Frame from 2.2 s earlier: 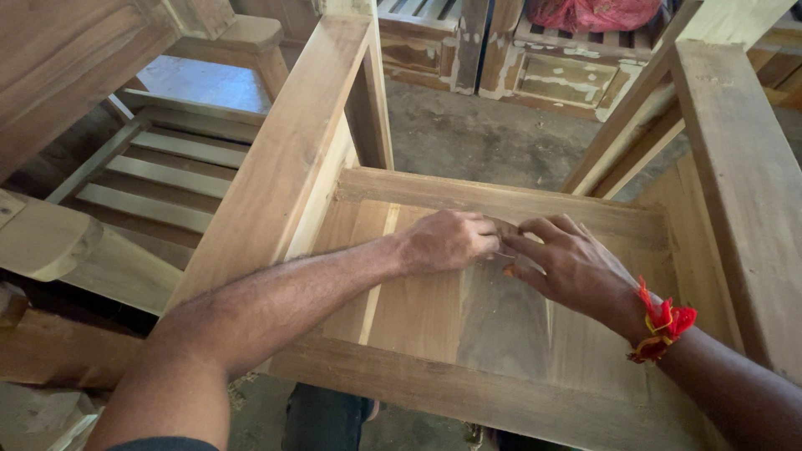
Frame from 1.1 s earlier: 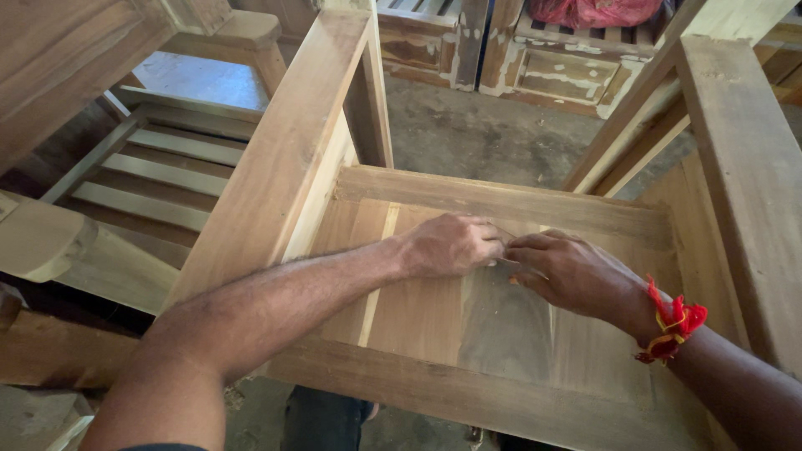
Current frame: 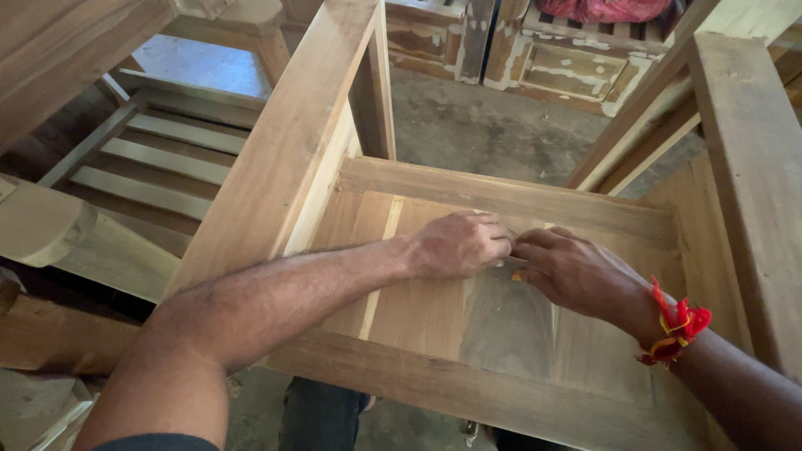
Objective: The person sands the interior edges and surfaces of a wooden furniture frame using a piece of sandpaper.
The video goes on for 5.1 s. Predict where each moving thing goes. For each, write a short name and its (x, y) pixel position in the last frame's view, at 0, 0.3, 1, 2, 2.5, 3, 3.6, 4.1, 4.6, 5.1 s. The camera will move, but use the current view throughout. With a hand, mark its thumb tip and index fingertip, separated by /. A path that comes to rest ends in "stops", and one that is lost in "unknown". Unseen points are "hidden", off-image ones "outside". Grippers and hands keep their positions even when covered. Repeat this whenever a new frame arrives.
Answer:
folded brown sandpaper: (515, 246) (514, 248) (511, 246) (512, 237) (512, 235) (515, 233) (516, 235) (516, 234) (517, 219) (545, 222)
left hand: (500, 265)/(501, 254) (500, 265)/(500, 255) (497, 263)/(498, 251) (495, 257)/(498, 235) (499, 259)/(496, 243) (495, 260)/(499, 232) (492, 265)/(492, 239) (492, 263)/(497, 235) (487, 247)/(501, 211) (486, 252)/(481, 225)
right hand: (516, 276)/(508, 254) (520, 280)/(506, 254) (517, 278)/(501, 250) (521, 260)/(516, 246) (521, 262)/(510, 244) (523, 258)/(529, 253) (525, 260)/(528, 251) (524, 259)/(528, 254) (538, 261)/(533, 241) (561, 256)/(561, 248)

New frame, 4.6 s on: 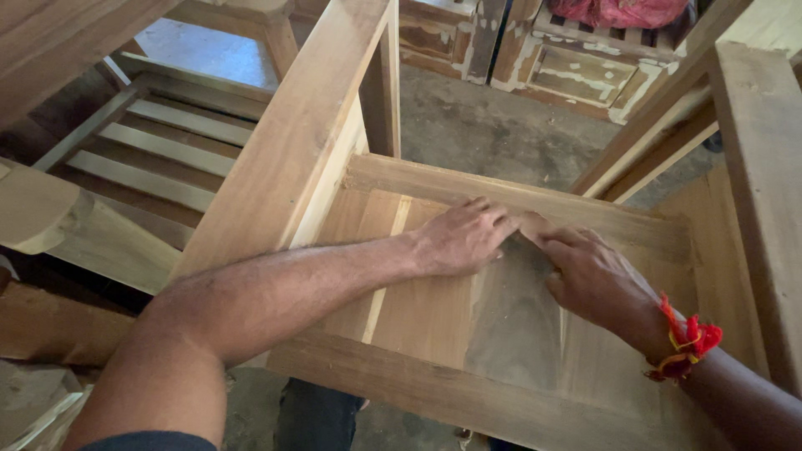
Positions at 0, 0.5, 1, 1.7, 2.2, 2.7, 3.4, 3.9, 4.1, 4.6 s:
folded brown sandpaper: (534, 228) (561, 231) (583, 231) (567, 230) (571, 230) (570, 227) (571, 219) (577, 215) (604, 199) (622, 186)
left hand: (501, 255)/(517, 218) (500, 259)/(495, 232) (499, 255)/(490, 234) (498, 257)/(489, 238) (496, 256)/(486, 238) (498, 253)/(488, 235) (497, 257)/(491, 237) (502, 260)/(496, 236) stops
right hand: (554, 272)/(548, 251) (577, 268)/(576, 259) (596, 266)/(583, 233) (591, 258)/(563, 225) (588, 252)/(565, 223) (581, 249)/(559, 222) (589, 252)/(569, 206) (595, 246)/(579, 201) (617, 227)/(606, 199) (626, 213)/(633, 221)

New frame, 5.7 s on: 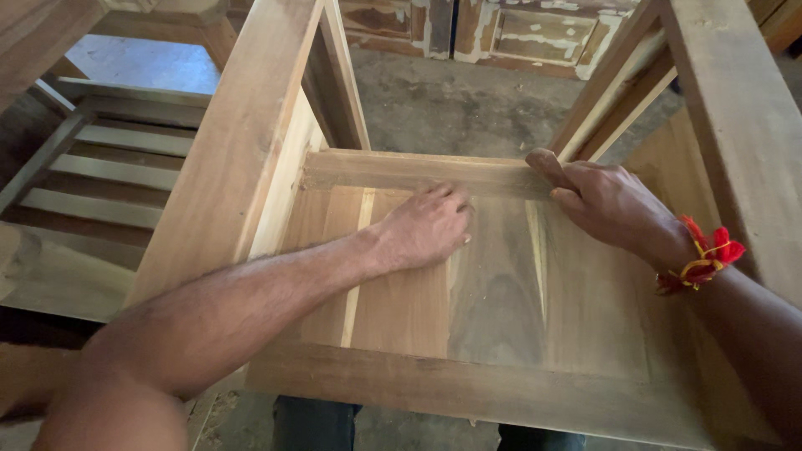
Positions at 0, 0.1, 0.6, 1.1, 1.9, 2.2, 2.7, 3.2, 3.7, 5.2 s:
folded brown sandpaper: (548, 167) (546, 167) (542, 173) (540, 177) (533, 180) (531, 180) (530, 183) (526, 185) (522, 186) (519, 184)
right hand: (557, 195)/(537, 149) (559, 195)/(538, 150) (558, 197)/(535, 154) (557, 202)/(532, 156) (553, 204)/(521, 158) (547, 207)/(520, 160) (545, 209)/(520, 164) (546, 212)/(531, 191) (549, 211)/(537, 207) (540, 216)/(534, 197)

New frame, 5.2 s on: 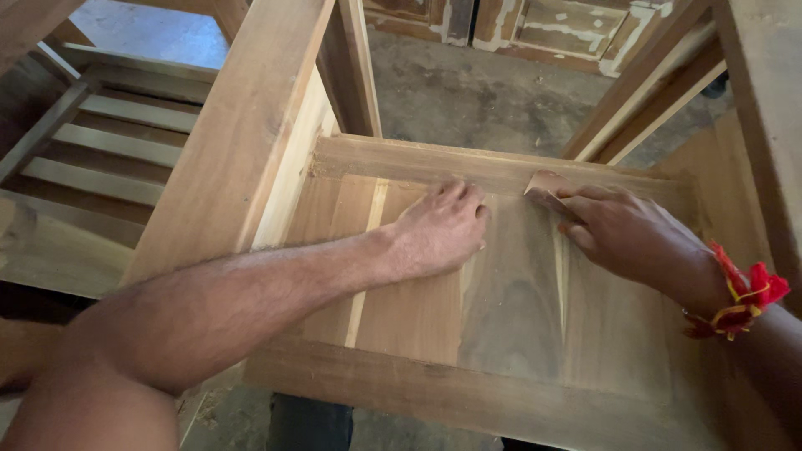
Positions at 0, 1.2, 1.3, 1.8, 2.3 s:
folded brown sandpaper: (545, 189) (543, 194) (559, 187) (578, 192) (547, 193)
right hand: (568, 225)/(560, 204) (569, 218)/(555, 211) (596, 218)/(568, 193) (578, 181)/(551, 171) (589, 222)/(565, 204)

